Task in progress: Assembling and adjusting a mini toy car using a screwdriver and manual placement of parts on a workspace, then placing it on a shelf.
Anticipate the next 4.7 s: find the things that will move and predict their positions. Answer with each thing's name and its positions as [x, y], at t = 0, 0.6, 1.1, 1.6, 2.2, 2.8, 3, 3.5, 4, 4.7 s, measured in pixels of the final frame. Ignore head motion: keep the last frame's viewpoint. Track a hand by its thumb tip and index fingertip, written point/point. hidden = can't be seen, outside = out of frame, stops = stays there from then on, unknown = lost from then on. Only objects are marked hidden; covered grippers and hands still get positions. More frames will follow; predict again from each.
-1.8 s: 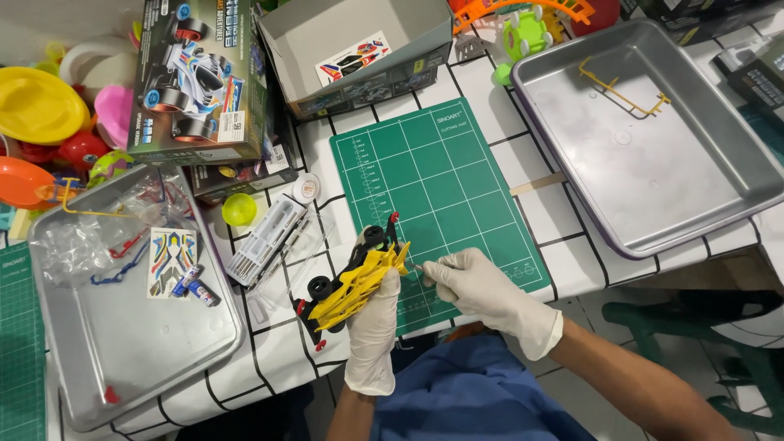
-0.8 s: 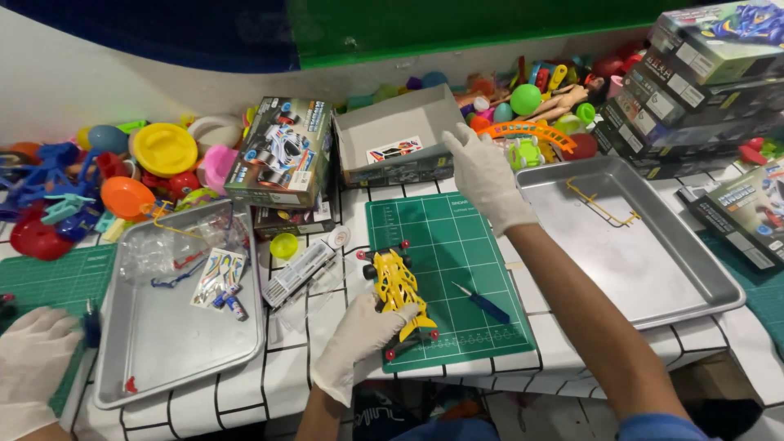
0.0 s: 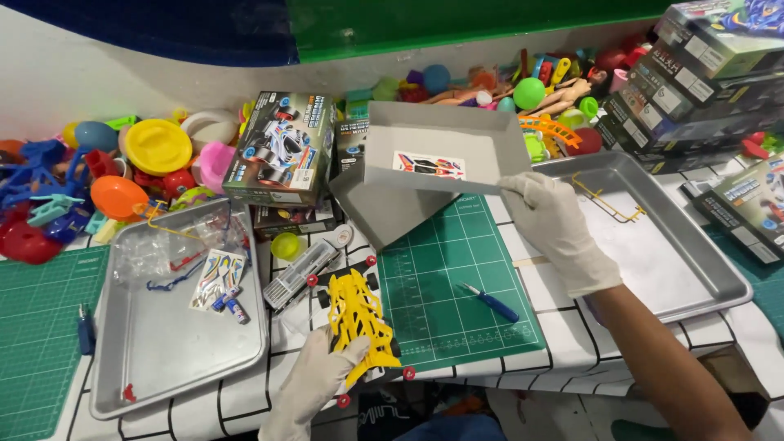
yellow toy race car: [359, 326] [436, 300] [451, 279] [439, 281] [382, 265] [426, 269] [427, 273] [432, 280] [426, 281] [431, 272]
gray cardboard box tray: [443, 149] [442, 273] [442, 273] [451, 271] [416, 241] [452, 257] [452, 259] [458, 262] [451, 264] [458, 257]
printed cardboard box lid: [390, 206] [390, 206] [390, 206] [390, 206] [470, 243] [462, 334] [466, 338] [476, 346] [464, 333] [464, 325]
left hand: [367, 336]/[366, 334] [458, 306]/[455, 298] [480, 338]/[466, 330] [391, 345]/[398, 339] [369, 340]/[357, 333] [428, 358]/[385, 295] [413, 350]/[385, 307] [395, 350]/[381, 309] [404, 339]/[358, 289] [392, 304]/[374, 281]
right hand: [508, 194]/[501, 185] [522, 332]/[524, 279] [470, 320]/[449, 254] [460, 249]/[437, 216] [517, 199]/[526, 199] [533, 231]/[517, 249] [524, 240]/[540, 259] [542, 244]/[538, 240] [521, 231]/[522, 256] [511, 219]/[514, 248]

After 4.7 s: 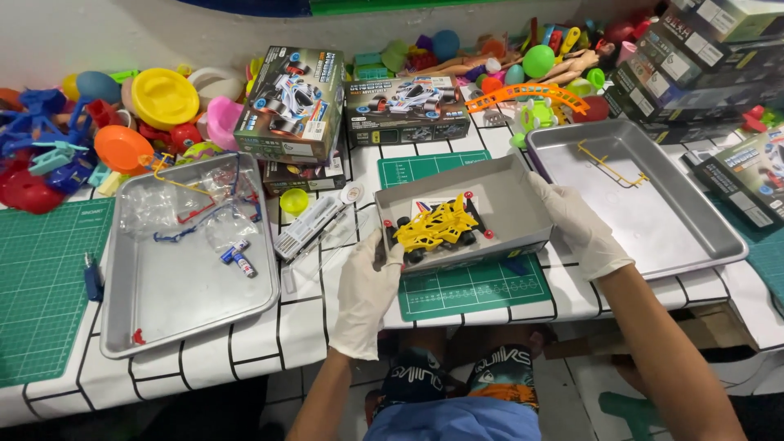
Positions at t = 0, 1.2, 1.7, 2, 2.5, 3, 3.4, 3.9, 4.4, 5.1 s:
yellow toy race car: [436, 227] [554, 268] [696, 351] [586, 269] [410, 227] [408, 209] [392, 200] [413, 216] [436, 210] [426, 216]
blue-handled screwdriver: [514, 266] [514, 266] [514, 266] [514, 266] [514, 266] [514, 266] [514, 266] [542, 350] [336, 210] [271, 234]
gray cardboard box tray: [463, 214] [594, 270] [670, 327] [555, 261] [439, 217] [437, 204] [413, 199] [447, 213] [469, 210] [455, 212]
printed cardboard box lid: [475, 257] hidden hidden hidden [446, 255] [444, 236] [438, 231] [453, 246] hidden hidden
left hand: [402, 248]/[383, 229] [505, 273]/[470, 222] unknown
right hand: [518, 172]/[518, 204] [729, 253]/[680, 241] outside/[781, 385] [680, 270]/[644, 250] [515, 194]/[508, 226] [512, 175]/[495, 205] [498, 233]/[498, 228] [531, 336]/[523, 320] [344, 221]/[329, 216] [279, 224]/[275, 228]

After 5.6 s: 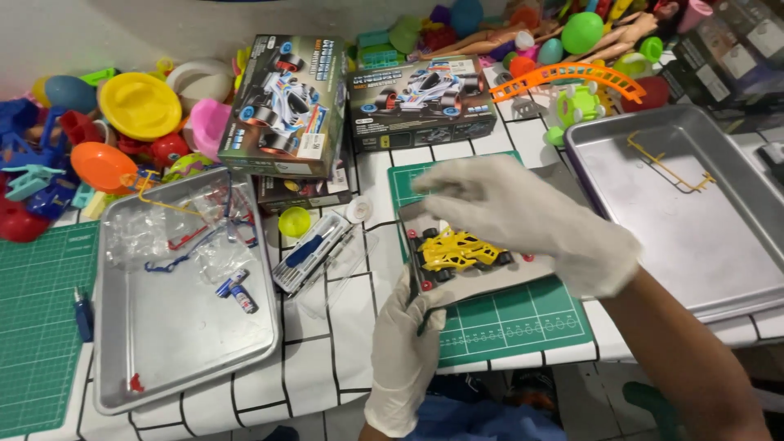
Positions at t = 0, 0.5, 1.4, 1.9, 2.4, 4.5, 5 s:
yellow toy race car: [461, 251] [466, 247] [450, 245] [460, 272] [456, 278] hidden hidden
gray cardboard box tray: [492, 235] [501, 240] [482, 237] [494, 266] [487, 269] hidden hidden
printed cardboard box lid: hidden [516, 285] [495, 284] hidden hidden hidden hidden
left hand: [439, 311]/[451, 294] [430, 316]/[405, 268] [414, 309]/[391, 285] [418, 318]/[402, 290] [417, 316]/[383, 274] unknown
right hand: [431, 204]/[411, 188] [641, 264]/[667, 236] [571, 284]/[582, 243] [593, 292]/[579, 261] [595, 282]/[589, 307] unknown

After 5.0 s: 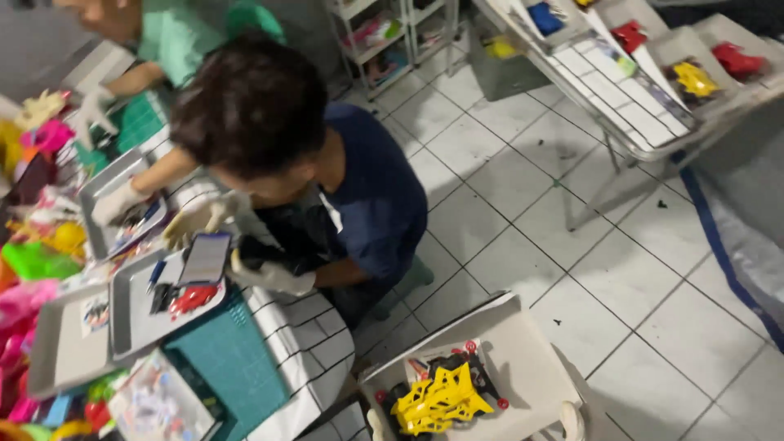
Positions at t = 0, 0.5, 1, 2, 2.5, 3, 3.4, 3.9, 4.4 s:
yellow toy race car: hidden outside outside outside [526, 359] [524, 343] [525, 312] [533, 304] [533, 304]
gray cardboard box tray: hidden outside outside outside [540, 380] [534, 360] [534, 326] [543, 316] [543, 316]

